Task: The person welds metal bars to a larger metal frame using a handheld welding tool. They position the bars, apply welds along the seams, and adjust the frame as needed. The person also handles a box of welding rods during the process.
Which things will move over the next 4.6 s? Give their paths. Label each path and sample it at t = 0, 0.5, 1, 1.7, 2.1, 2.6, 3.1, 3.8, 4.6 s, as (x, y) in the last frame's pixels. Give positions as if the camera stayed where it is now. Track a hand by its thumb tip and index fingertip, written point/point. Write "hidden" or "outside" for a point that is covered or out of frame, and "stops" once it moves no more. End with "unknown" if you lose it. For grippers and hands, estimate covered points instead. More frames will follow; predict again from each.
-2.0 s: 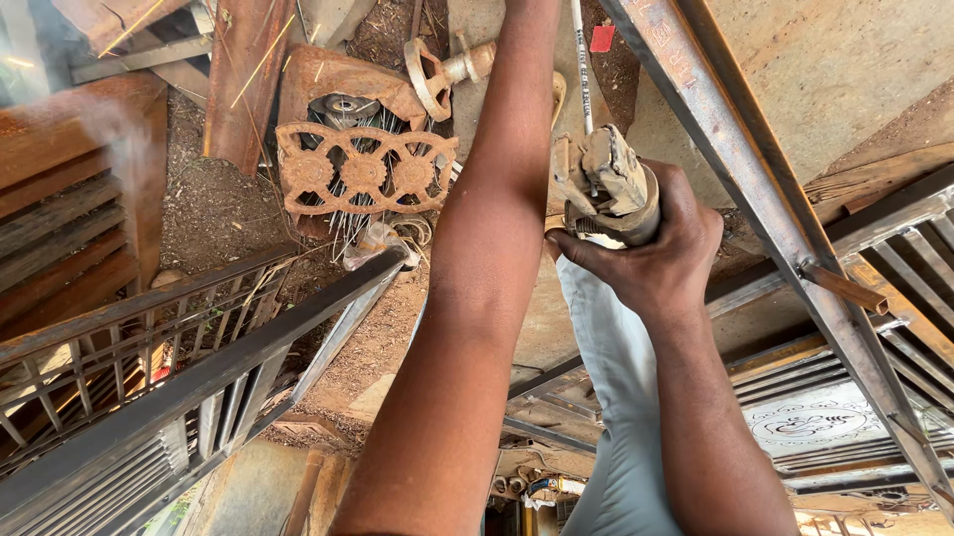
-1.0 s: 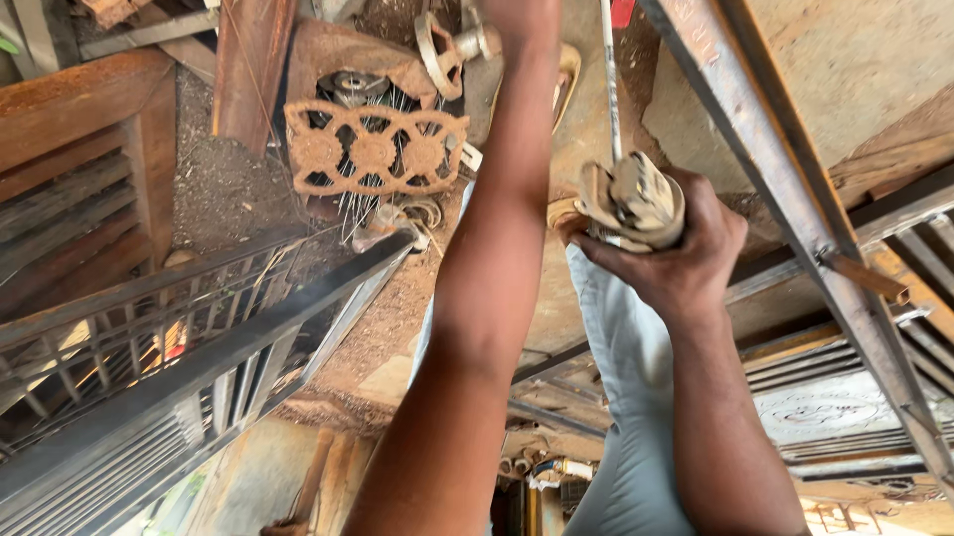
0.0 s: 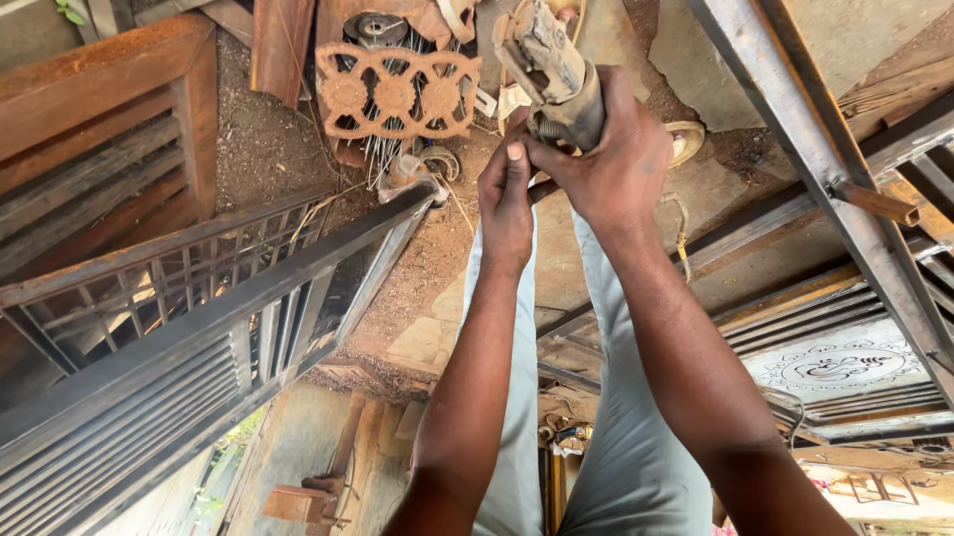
welding electrode holder with rod: (555, 77) (563, 59) (556, 50) (561, 50) (570, 50) (579, 51) (583, 49) (592, 46) (704, 71)
left hand: (512, 144)/(528, 112) (518, 128)/(543, 112) (510, 117)/(546, 121) (515, 119)/(541, 109) (518, 121)/(543, 108) (521, 121)/(548, 111) (523, 121)/(545, 105) (526, 120)/(549, 106) (598, 133)/(611, 121)
right hand: (526, 137)/(588, 78) (522, 116)/(589, 50) (511, 107)/(582, 41) (515, 111)/(585, 43) (521, 107)/(589, 36) (529, 110)/(601, 37) (530, 110)/(606, 45) (537, 105)/(613, 36) (624, 117)/(678, 67)

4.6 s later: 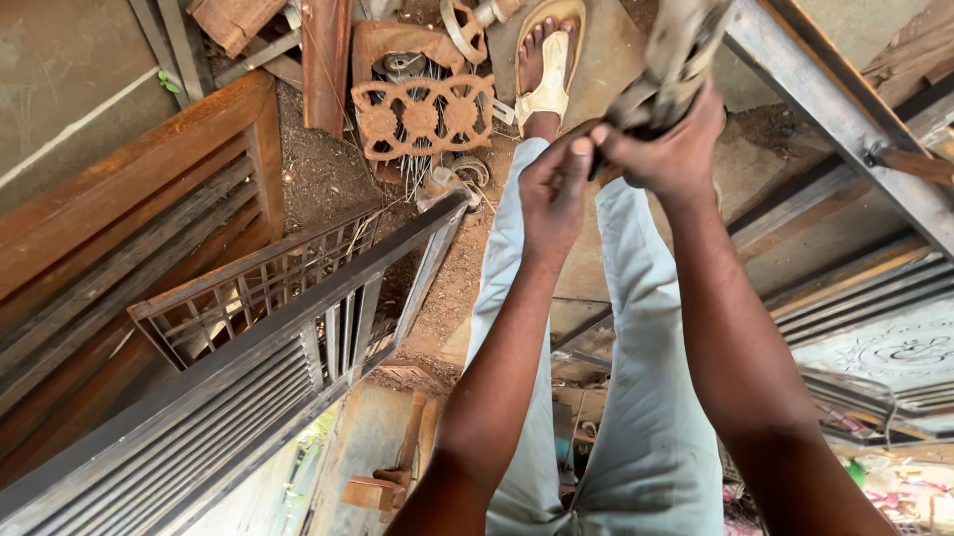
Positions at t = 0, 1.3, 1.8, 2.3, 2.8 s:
welding electrode holder with rod: (665, 82) (689, 82) (691, 79) (706, 100) (867, 200)
left hand: (581, 143)/(597, 130) (662, 112)/(657, 73) (666, 109)/(661, 72) (660, 135)/(652, 98) (662, 222)/(662, 191)
right hand: (600, 129)/(645, 80) (688, 54)/(691, 13) (689, 52)/(688, 20) (688, 99)/(707, 72) (782, 242)/(844, 201)

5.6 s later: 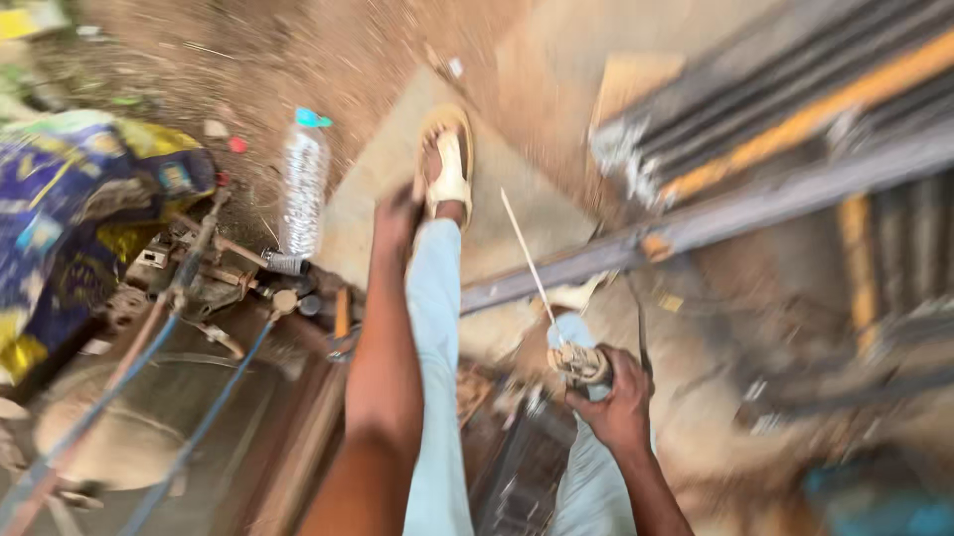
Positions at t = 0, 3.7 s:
welding electrode holder with rod: (581, 365) (495, 297)
right hand: (569, 388)/(596, 349) (493, 310)/(485, 286)

